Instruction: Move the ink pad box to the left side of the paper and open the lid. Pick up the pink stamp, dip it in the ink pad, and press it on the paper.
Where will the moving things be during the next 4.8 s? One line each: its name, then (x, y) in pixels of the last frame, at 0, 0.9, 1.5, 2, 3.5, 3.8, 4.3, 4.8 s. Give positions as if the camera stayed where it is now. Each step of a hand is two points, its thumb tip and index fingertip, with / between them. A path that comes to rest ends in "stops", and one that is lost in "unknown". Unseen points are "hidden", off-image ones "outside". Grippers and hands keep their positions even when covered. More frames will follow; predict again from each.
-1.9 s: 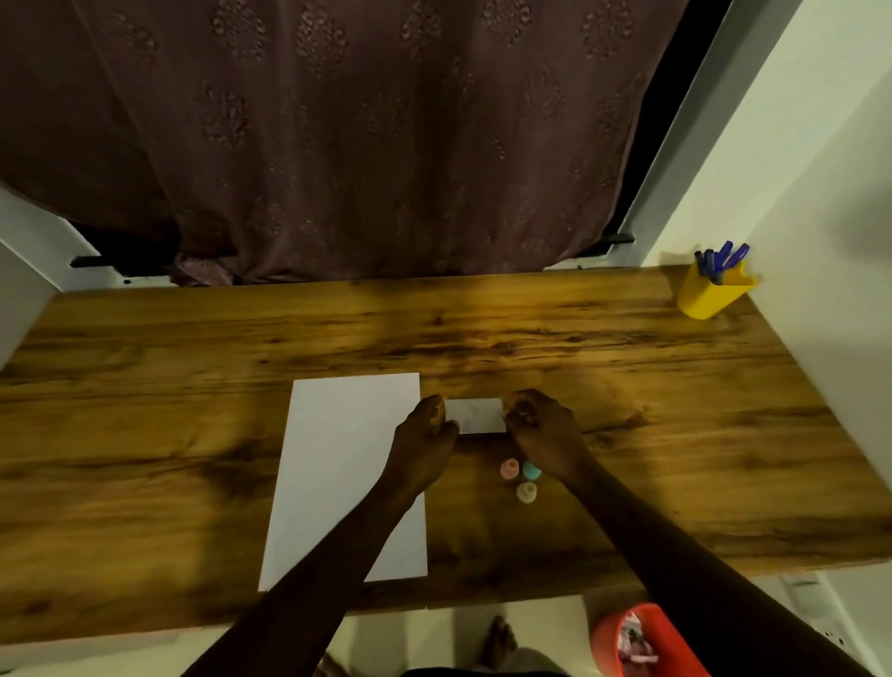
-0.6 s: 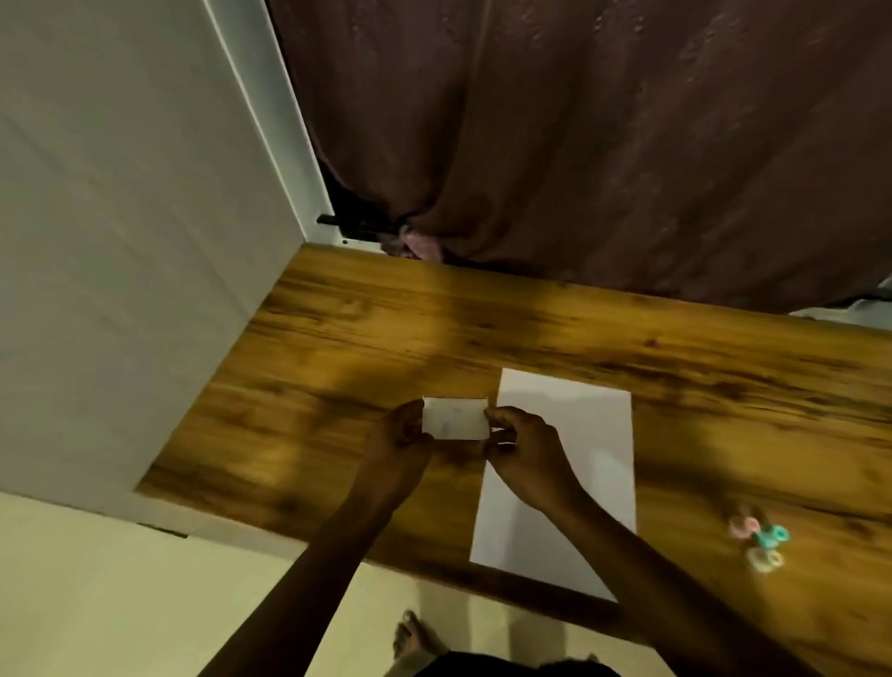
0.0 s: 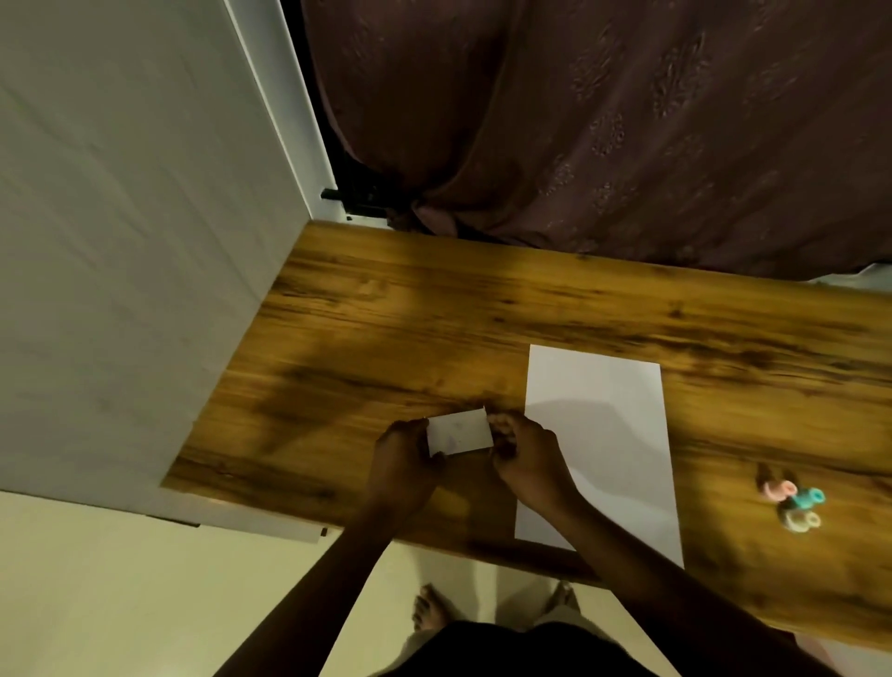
ink pad box with white lid: (460, 433) (468, 430) (457, 420) stops
pink stamp: (778, 490) (778, 490) (778, 490) (778, 490) (735, 438) (655, 407) (524, 402) (471, 438)
pink stamp cap: hidden hidden hidden hidden hidden hidden (488, 400) (397, 421)
left hand: (443, 453)/(434, 423) (452, 432)/(453, 409) (437, 388)/(436, 379) (438, 397)/(437, 378) (683, 449)/(687, 417) (643, 412)/(656, 384) (484, 410)/(492, 401) (399, 431)/(402, 423)
right hand: (491, 450)/(486, 420) (494, 438)/(493, 408) (485, 439)/(489, 422) (483, 439)/(487, 417) (748, 438)/(741, 437) (678, 399)/(658, 412) (524, 411)/(516, 390) (471, 443)/(467, 425)

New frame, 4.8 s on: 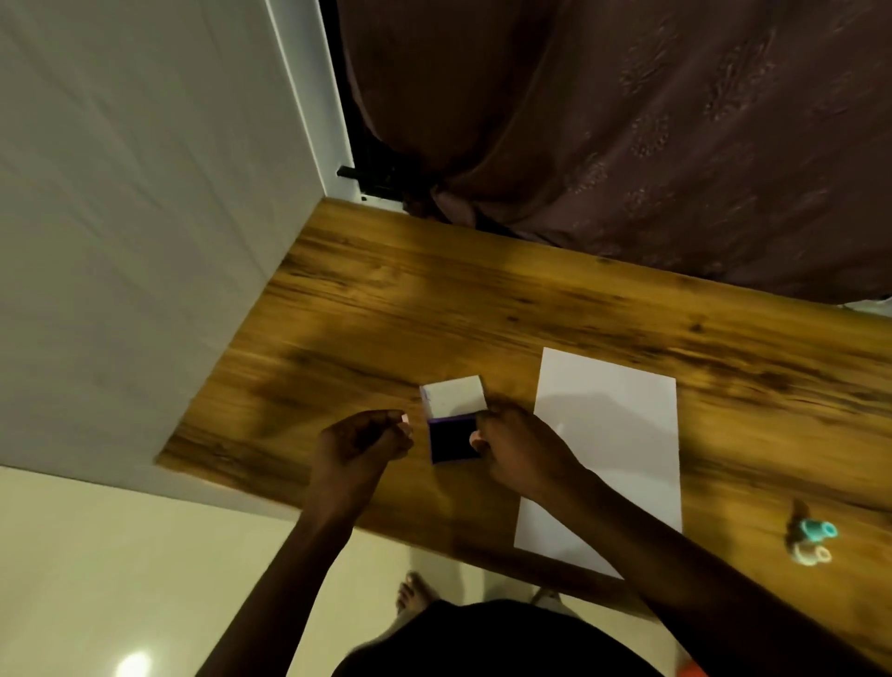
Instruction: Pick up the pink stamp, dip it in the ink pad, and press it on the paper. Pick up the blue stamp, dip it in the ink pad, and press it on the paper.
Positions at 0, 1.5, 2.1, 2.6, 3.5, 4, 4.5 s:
pink stamp: (477, 440) (558, 360) (570, 346) (631, 435) (705, 495) (762, 482) (747, 482)
pink stamp cap: (404, 419) (457, 430) (476, 421) (596, 442) (702, 492) hidden hidden
left hand: (405, 430)/(409, 422) (454, 436)/(457, 422) (472, 427)/(474, 416) (593, 438)/(598, 434) (695, 500)/(717, 482) (683, 494)/(699, 479) (688, 490)/(709, 479)
right hand: (477, 446)/(474, 427) (557, 357)/(564, 353) (560, 346)/(576, 353) (637, 435)/(625, 426) (722, 486)/(707, 511) (763, 474)/(773, 477) (795, 465)/(824, 491)

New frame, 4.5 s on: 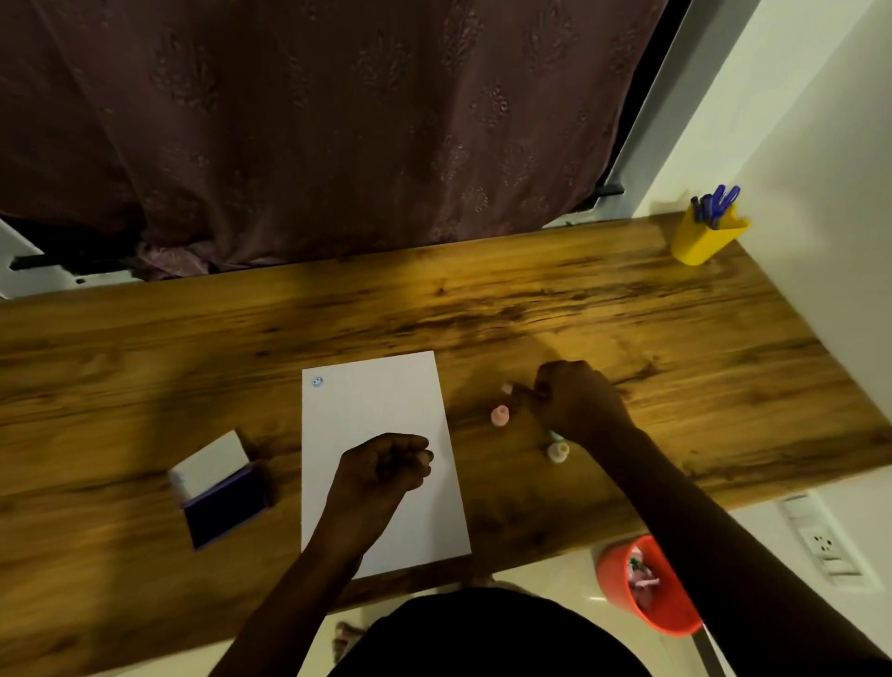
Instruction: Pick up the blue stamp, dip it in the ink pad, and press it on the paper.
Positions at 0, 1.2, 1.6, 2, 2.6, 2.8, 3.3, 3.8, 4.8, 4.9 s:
blue stamp: (556, 434) (341, 465) (265, 478) (239, 485) (238, 473) (292, 382) (329, 373) (332, 371) (367, 471) (376, 470)
blue stamp cap: hidden hidden (180, 523) (116, 558) (148, 531) (166, 524) (186, 515) (200, 503) (350, 481) (361, 480)
left hand: (423, 457)/(429, 441) (334, 473)/(345, 450) (184, 531)/(194, 502) (127, 559)/(131, 553) (154, 537)/(159, 529) (176, 531)/(179, 519) (194, 523)/(193, 511) (204, 513)/(206, 490) (342, 461)/(359, 469) (356, 458)/(369, 466)
right hand: (508, 389)/(544, 398) (338, 440)/(345, 476) (250, 488)/(263, 474) (233, 499)/(233, 474) (230, 483)/(237, 466) (284, 392)/(294, 383) (324, 381)/(336, 362) (325, 378)/(341, 364) (366, 475)/(359, 464) (376, 475)/(371, 463)

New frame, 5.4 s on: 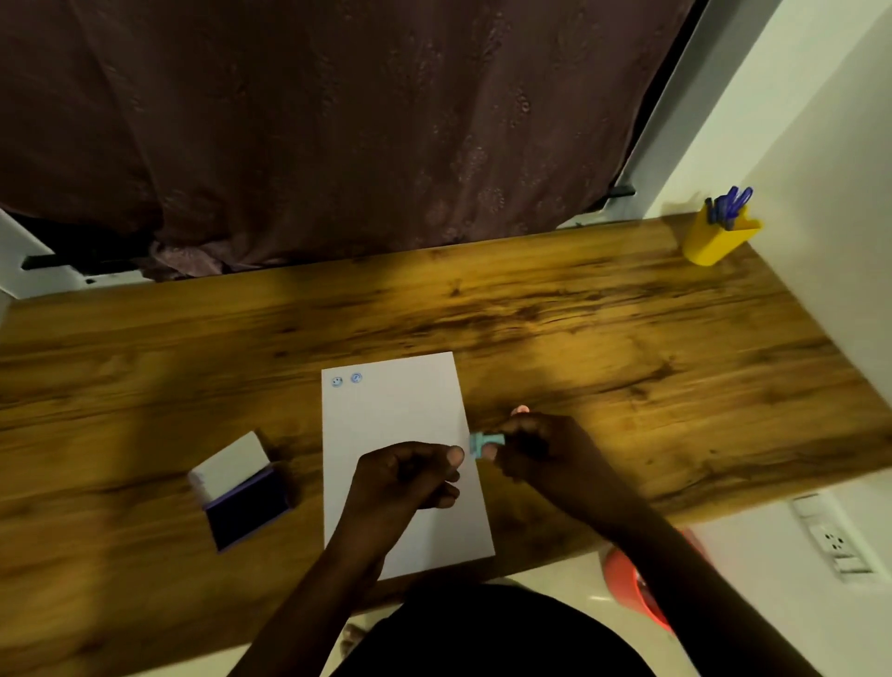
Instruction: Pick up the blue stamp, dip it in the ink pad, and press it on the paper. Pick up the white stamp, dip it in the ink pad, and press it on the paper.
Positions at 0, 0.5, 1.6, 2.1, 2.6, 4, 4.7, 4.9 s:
blue stamp: (485, 442) (543, 408) stops
white stamp: hidden hidden (384, 478) (255, 544) (225, 525) (371, 367) (369, 369) (371, 360)
white stamp cap: hidden hidden hidden (233, 555) (103, 610) (237, 525) (256, 509) (252, 503)
left hand: (457, 448)/(456, 445) (440, 454)/(443, 446) (361, 480)/(369, 471) (238, 568)/(243, 543) (105, 619)/(116, 604) (233, 543)/(243, 519) (252, 523)/(247, 492) (249, 519)/(242, 482)
right hand: (487, 450)/(486, 444) (544, 413)/(546, 405) (377, 452)/(388, 491) (236, 546)/(249, 555) (208, 536)/(214, 509) (368, 368)/(379, 368) (365, 379)/(377, 365) (365, 359)/(381, 362)

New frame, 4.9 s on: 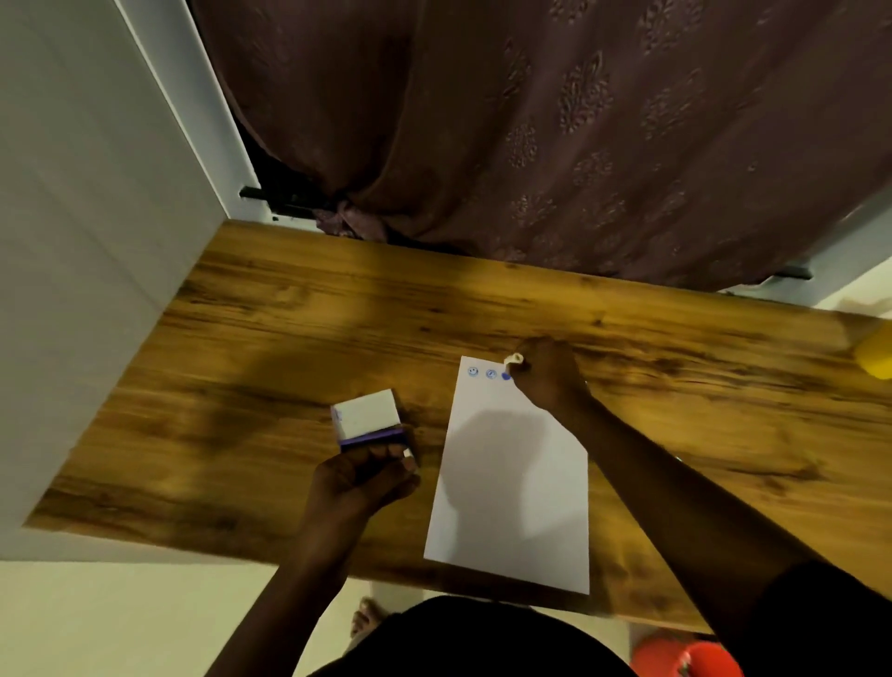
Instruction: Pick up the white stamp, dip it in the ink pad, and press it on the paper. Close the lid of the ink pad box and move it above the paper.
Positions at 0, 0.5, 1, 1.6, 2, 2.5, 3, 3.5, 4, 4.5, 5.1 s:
white stamp: (513, 362) (556, 456) (590, 487) (617, 509) (686, 496) (668, 489) stops
white stamp cap: (407, 454) (509, 464) (573, 486) hidden hidden hidden hidden hidden hidden hidden hidden
left hand: (404, 466)/(400, 432) (507, 461)/(511, 454) (569, 479)/(575, 468) (598, 511)/(611, 490) (598, 494)/(603, 476) (585, 490)/(588, 474) (579, 483)/(588, 470) (513, 451)/(518, 436) (375, 421)/(361, 399) (334, 420)/(327, 415) (333, 422)/(347, 415)
right hand: (509, 359)/(521, 367) (557, 460)/(549, 444) (588, 495)/(579, 476) (625, 508)/(617, 512) (681, 496)/(688, 497) (668, 494)/(670, 487) (669, 490)/(684, 470) (581, 426)/(581, 420) (445, 398)/(454, 383) (413, 394)/(422, 377) (395, 408)/(394, 400)

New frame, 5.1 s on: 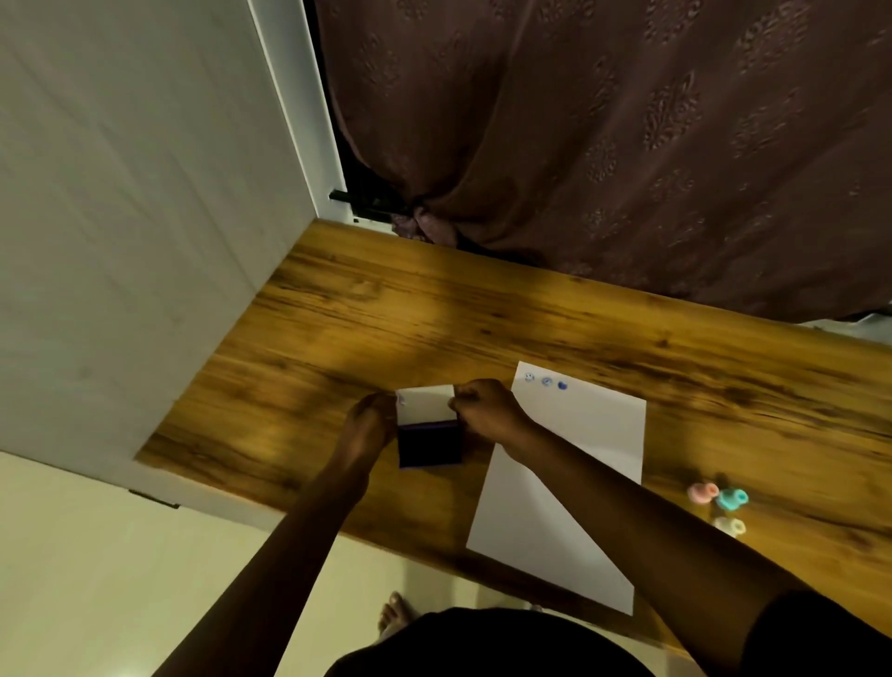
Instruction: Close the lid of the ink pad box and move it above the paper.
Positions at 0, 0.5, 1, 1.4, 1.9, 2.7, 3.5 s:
ink pad box with white lid: (428, 424) (429, 427) (430, 447) (429, 453) (431, 459) (539, 403) (705, 431)
left hand: (394, 406)/(407, 402) (382, 409)/(403, 401) (392, 432)/(408, 436) (396, 445)/(403, 441) (400, 452)/(402, 448) (507, 408)/(506, 385) (678, 426)/(672, 412)
right hand: (452, 402)/(451, 394) (452, 412)/(455, 397) (437, 440)/(455, 426) (443, 457)/(457, 435) (451, 464)/(459, 446) (566, 420)/(574, 398) (743, 451)/(743, 433)

